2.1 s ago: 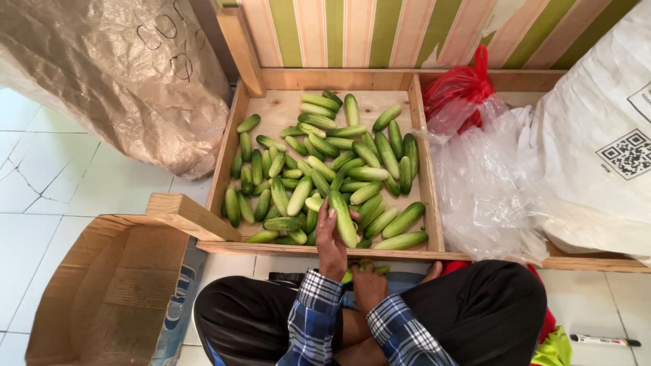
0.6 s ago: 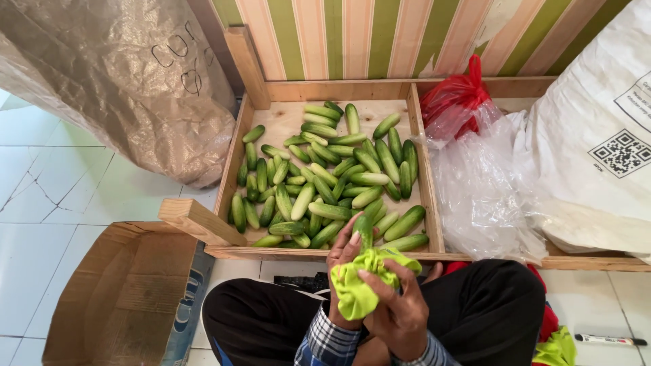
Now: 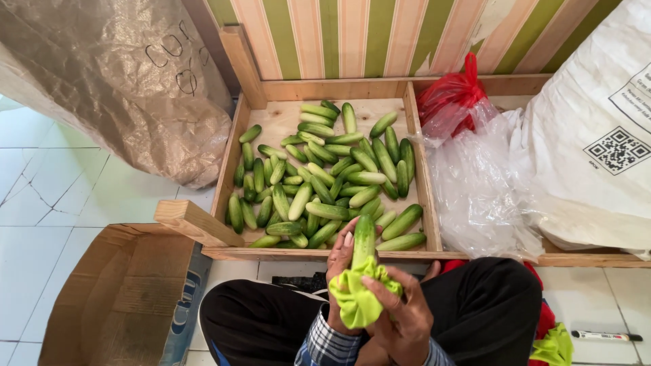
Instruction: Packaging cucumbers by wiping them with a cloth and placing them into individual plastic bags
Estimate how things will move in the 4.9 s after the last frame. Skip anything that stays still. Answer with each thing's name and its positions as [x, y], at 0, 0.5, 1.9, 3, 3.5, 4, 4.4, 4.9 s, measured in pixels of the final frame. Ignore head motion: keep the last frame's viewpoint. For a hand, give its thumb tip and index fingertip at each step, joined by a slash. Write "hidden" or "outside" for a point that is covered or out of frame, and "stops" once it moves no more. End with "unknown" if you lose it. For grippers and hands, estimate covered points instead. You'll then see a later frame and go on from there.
pale green cucumber: [363, 247] [361, 242] [374, 227] [363, 242] [427, 219] [501, 181] [488, 176] [506, 192]
lime green cloth: [361, 293] [360, 297] [369, 254] [374, 278] [363, 277] stops
left hand: [348, 239]/[359, 220] [344, 233]/[355, 217] [367, 235]/[373, 225] [353, 234]/[357, 224] [427, 229]/[421, 206] [469, 219]/[473, 200] [472, 244]/[475, 221] [422, 173]/[429, 172]
right hand: [378, 297]/[369, 280] [366, 309]/[365, 295] [384, 259]/[380, 243] [379, 257]/[373, 247] [425, 221]/[418, 216] [475, 181]/[505, 179] [485, 183]/[494, 178] [487, 184]/[500, 174]

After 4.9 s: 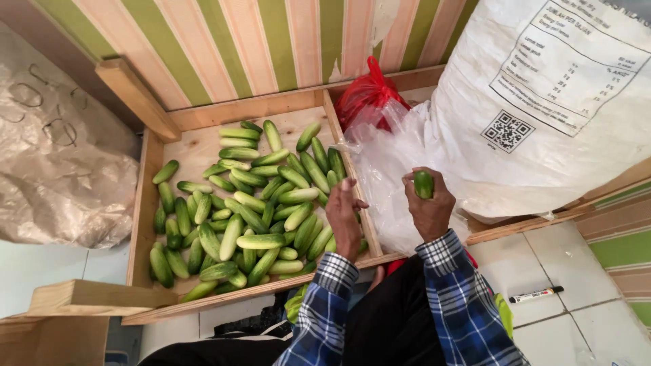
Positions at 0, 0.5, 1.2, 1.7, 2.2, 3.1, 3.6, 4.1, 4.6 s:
pale green cucumber: [423, 185] [353, 207] [320, 202] [320, 208] [295, 204] [283, 250] [294, 258] [294, 241] [294, 249]
small clear plastic bag: [364, 193] [312, 192] [281, 207] [283, 214] [290, 232] [284, 240] [294, 242] [294, 232] [292, 241]
left hand: [344, 182]/[353, 178] [287, 181]/[287, 174] [261, 205]/[262, 195] [264, 211]/[266, 204] [274, 209]/[280, 205] [274, 211]/[280, 211] [275, 221]/[280, 214] [284, 218]/[282, 217] [295, 213]/[291, 213]
right hand: [406, 180]/[415, 170] [334, 203]/[341, 191] [294, 207]/[299, 197] [313, 199]/[312, 187] [293, 213]/[298, 185] [299, 228]/[301, 225] [312, 217]/[316, 201] [309, 209]/[314, 204] [297, 230]/[299, 223]

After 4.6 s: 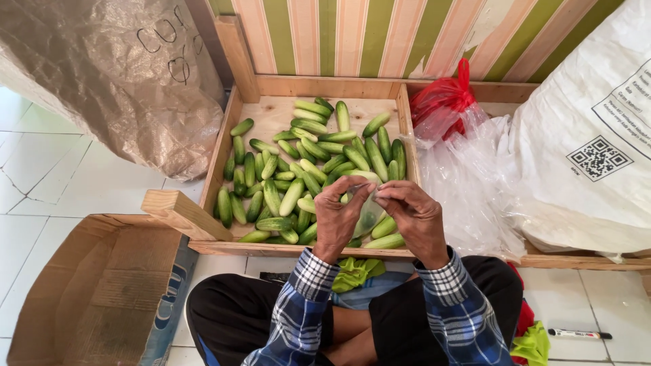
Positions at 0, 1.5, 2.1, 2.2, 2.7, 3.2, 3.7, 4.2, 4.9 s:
pale green cucumber: [368, 216] [373, 223] [365, 234] [364, 240] [367, 230] [369, 236] [353, 239] [358, 206] [353, 242]
small clear plastic bag: [368, 208] [376, 215] [367, 228] [365, 233] [369, 223] [370, 226] [355, 231] [358, 198] [349, 244]
left hand: [377, 184]/[373, 183] [382, 199]/[384, 188] [382, 203]/[374, 197] [381, 202]/[373, 194] [374, 200]/[379, 203] [373, 199]/[374, 204] [372, 201]/[378, 202] [333, 192]/[352, 207] [340, 242]/[336, 249]
right hand: [375, 200]/[379, 194] [385, 193]/[390, 186] [378, 209]/[380, 191] [381, 210]/[384, 195] [379, 197]/[377, 190] [378, 206]/[376, 193] [365, 201]/[369, 196] [367, 174]/[365, 172] [353, 256]/[351, 255]

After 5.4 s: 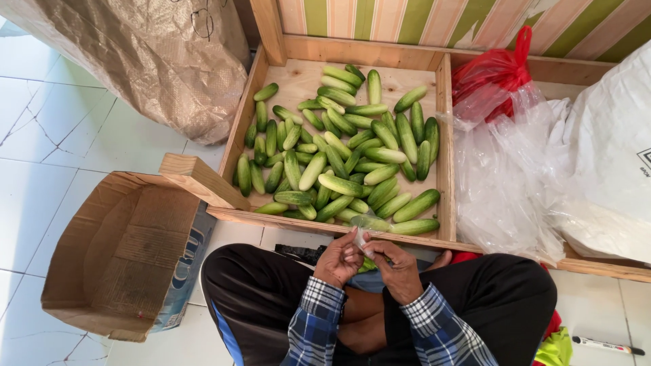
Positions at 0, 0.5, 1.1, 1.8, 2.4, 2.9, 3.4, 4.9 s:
pale green cucumber: [370, 223] [366, 216] [360, 212] [357, 200] [340, 207] [334, 206] stops
small clear plastic bag: [366, 227] [362, 216] [359, 212] [357, 200] [340, 207] [334, 205] [335, 212] [338, 211]
left hand: [354, 227]/[364, 234] [364, 212]/[366, 212] [351, 221]/[352, 212] [345, 200]/[351, 194] [332, 208]/[338, 203] [334, 206]/[334, 197] [333, 219]/[334, 215] [336, 217]/[339, 212]
right hand: [369, 253]/[364, 252] [368, 241]/[366, 239] [358, 231]/[354, 232] [357, 219]/[355, 217] [344, 208]/[336, 205] [343, 207]/[338, 205] [338, 213]/[346, 206] [344, 219]/[343, 218]

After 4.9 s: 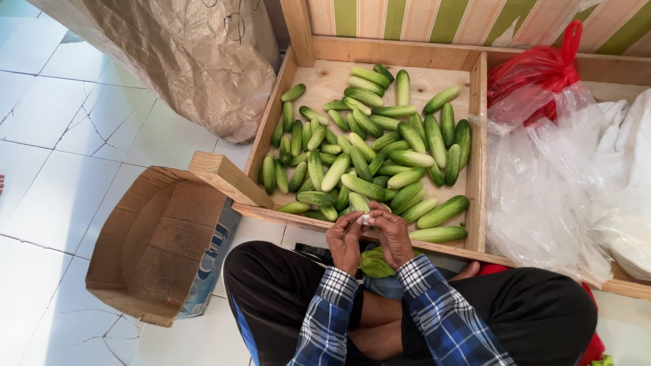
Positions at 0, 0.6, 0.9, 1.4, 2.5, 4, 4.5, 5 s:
pale green cucumber: [359, 205] [360, 207] [358, 207] [357, 209] [301, 211] [186, 270] [179, 272] [180, 274]
small clear plastic bag: [362, 212] [361, 212] [360, 210] [359, 211] [298, 212] [182, 273] [178, 275] [176, 276]
left hand: [360, 218]/[363, 213] [357, 215]/[354, 212] [354, 212]/[357, 209] [354, 214]/[355, 211] [261, 204]/[268, 205] [163, 273]/[165, 275] [161, 277]/[161, 280] [162, 233]/[163, 235]
right hand: [368, 221]/[367, 220] [363, 220]/[359, 218] [365, 218]/[360, 212] [364, 215]/[366, 214] [317, 227]/[324, 199] [184, 280]/[191, 269] [169, 285]/[176, 264] [204, 238]/[203, 223]

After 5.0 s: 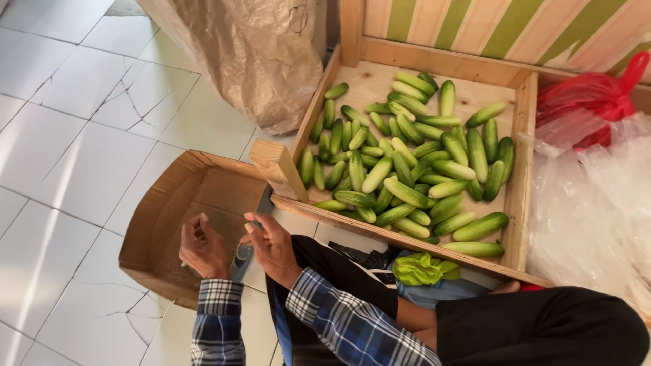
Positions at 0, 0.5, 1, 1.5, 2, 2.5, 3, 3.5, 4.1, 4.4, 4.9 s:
lime green cloth: [423, 268] [423, 268] [423, 268] [423, 268] [423, 268] [408, 264] [421, 258] [468, 232] [479, 231] [491, 239] [504, 233]
green cucumber with pale tip: [405, 192] [405, 192] [398, 190] [401, 193] [396, 195] [388, 209] [391, 216] [438, 258] [440, 254] [440, 252] [448, 251]
left hand: [201, 217]/[202, 219] [382, 199]/[382, 195] [394, 197]/[388, 195] [414, 192]/[393, 196] [401, 189]/[394, 187] [380, 204]/[388, 191] [380, 204]/[385, 192] [439, 237]/[446, 228] [432, 225]/[440, 212] [436, 228]/[446, 221] [446, 225]/[455, 219]
right hand: [249, 227]/[247, 212] [413, 199]/[418, 184] [409, 206]/[415, 189] [406, 215]/[417, 201] [412, 222]/[423, 209] [406, 272]/[416, 255] [422, 264]/[430, 249] [464, 239]/[476, 221] [478, 242]/[481, 222] [483, 255]/[488, 231] [495, 246]/[501, 225]

